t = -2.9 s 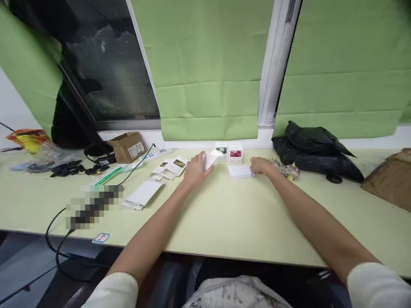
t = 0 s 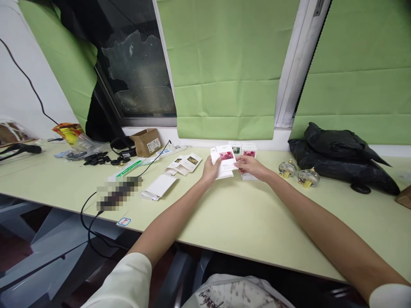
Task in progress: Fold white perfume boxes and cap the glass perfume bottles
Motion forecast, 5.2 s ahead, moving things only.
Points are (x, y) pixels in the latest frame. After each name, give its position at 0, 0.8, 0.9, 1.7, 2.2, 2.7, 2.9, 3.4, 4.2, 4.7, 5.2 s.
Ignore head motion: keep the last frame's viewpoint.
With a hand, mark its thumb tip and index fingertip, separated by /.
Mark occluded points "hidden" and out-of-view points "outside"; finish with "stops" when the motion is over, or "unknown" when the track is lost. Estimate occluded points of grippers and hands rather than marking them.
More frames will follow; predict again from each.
white perfume box with red flower picture: (224, 160) (210, 164) (206, 167) (195, 161) stops
plain white cardboard insert: (249, 177) (249, 177) (249, 177) (249, 177) (249, 177) (251, 171) (249, 173) (239, 174) (240, 181) (239, 185) (240, 187)
left hand: (223, 157)/(220, 155) (209, 161)/(205, 157) (204, 161)/(201, 158) (206, 166)/(207, 160) (198, 168)/(200, 163) (234, 176)/(235, 171) (237, 179)/(235, 167) (238, 185)/(237, 163) (238, 176)/(232, 179) (235, 174)/(228, 182) (234, 181)/(234, 183)
right hand: (232, 165)/(234, 164) (231, 172)/(231, 167) (232, 171)/(231, 170) (231, 171)/(231, 173) (238, 166)/(238, 169) (258, 166)/(258, 165) (254, 167)/(255, 167) (246, 164)/(243, 166) (238, 178)/(237, 172) (245, 175)/(248, 173) (244, 164)/(246, 164)

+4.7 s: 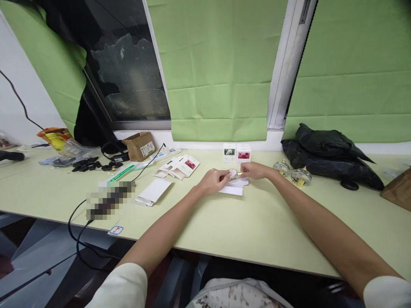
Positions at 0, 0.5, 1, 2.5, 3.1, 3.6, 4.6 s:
plain white cardboard insert: (232, 187) (235, 190) (234, 191) (220, 162) (233, 172) (234, 171) (162, 189)
round glass perfume bottle with gold top: (234, 174) (239, 174) (239, 173) (253, 174) stops
left hand: (230, 176)/(224, 184) (230, 183)/(230, 185) (231, 184)/(234, 185) (214, 153)/(217, 157) (232, 164)/(237, 168) (233, 168)/(236, 171) (163, 186)/(154, 179)
right hand: (241, 177)/(243, 174) (239, 165)/(241, 165) (239, 166)/(236, 165) (241, 160)/(240, 158) (231, 167)/(233, 159) (233, 163)/(237, 154) (237, 160)/(238, 159)

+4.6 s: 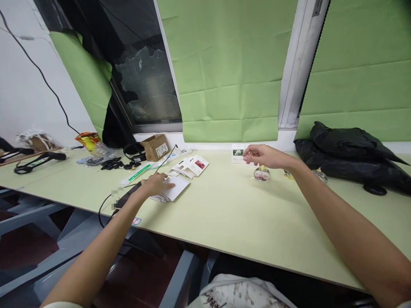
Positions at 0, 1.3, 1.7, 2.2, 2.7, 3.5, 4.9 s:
white perfume box with red flower picture: (252, 155) (252, 155) (252, 155) (252, 155) (252, 155) (251, 155) (245, 175)
left hand: (175, 183)/(168, 177) (241, 180)/(241, 175) (245, 181)/(246, 176) (245, 182)/(246, 176) (241, 179)/(242, 174) (239, 178)/(240, 173) (250, 186)/(241, 170)
right hand: (244, 160)/(246, 159) (260, 162)/(268, 162) (258, 168)/(265, 167) (257, 166)/(262, 164) (256, 155)/(262, 152) (254, 156)/(252, 150) (240, 164)/(243, 161)

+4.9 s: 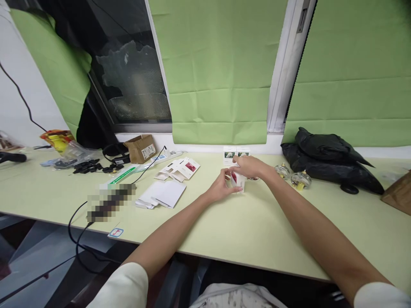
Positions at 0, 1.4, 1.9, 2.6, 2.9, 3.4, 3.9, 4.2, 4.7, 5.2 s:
white perfume box with red flower picture: (237, 179) (231, 178) (231, 179) (230, 175) stops
left hand: (242, 190)/(233, 173) (238, 184)/(227, 171) (238, 184)/(228, 171) (236, 184)/(226, 168) (236, 184)/(227, 167) (235, 182)/(224, 168) (234, 182)/(226, 165) (233, 183)/(225, 164) (234, 183)/(221, 164) (234, 185)/(226, 160)
right hand: (232, 167)/(235, 164) (230, 168)/(235, 171) (228, 168)/(233, 168) (230, 167)/(231, 165) (232, 166)/(233, 167) (242, 163)/(233, 165) (234, 167)/(239, 169) (235, 168)/(228, 167) (230, 170)/(229, 167) (234, 165)/(239, 170)

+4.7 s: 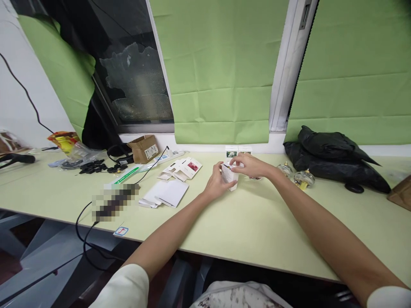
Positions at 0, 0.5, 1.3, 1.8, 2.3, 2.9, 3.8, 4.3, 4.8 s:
white perfume box with red flower picture: (230, 175) (231, 174) (231, 181) (230, 185) (224, 184) (230, 169) (243, 176) (240, 172) (234, 169)
plain white cardboard insert: hidden hidden (244, 178) (243, 188) (254, 189) (252, 193) stops
left hand: (236, 182)/(224, 163) (236, 184)/(228, 159) (232, 189)/(233, 170) (228, 195)/(235, 177) (221, 192)/(227, 175) (236, 172)/(233, 163) unknown
right hand: (232, 170)/(231, 166) (236, 164)/(241, 169) (242, 174)/(240, 166) (242, 185)/(241, 181) (267, 191)/(266, 187) (260, 175)/(261, 182) (259, 174)/(254, 182) (260, 177)/(258, 171) (256, 179)/(252, 177)

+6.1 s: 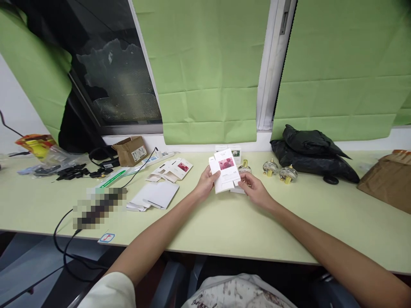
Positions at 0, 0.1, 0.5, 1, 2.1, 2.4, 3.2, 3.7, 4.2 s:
white perfume box with red flower picture: (225, 169) (227, 171) (232, 173) (232, 173) (233, 173) (231, 172) (190, 171) (190, 171) (188, 169)
left hand: (223, 171)/(221, 164) (225, 173)/(223, 165) (228, 175)/(225, 172) (227, 174)/(224, 174) (227, 174)/(225, 171) (223, 172)/(219, 165) (185, 167)/(183, 163) (189, 172)/(189, 166) (193, 178)/(194, 171)
right hand: (239, 181)/(237, 181) (239, 180)/(237, 181) (240, 181)/(243, 183) (241, 183)/(241, 177) (242, 182)/(242, 175) (241, 184)/(238, 174) (240, 184)/(237, 177) (246, 181)/(242, 177) (249, 181)/(251, 176)

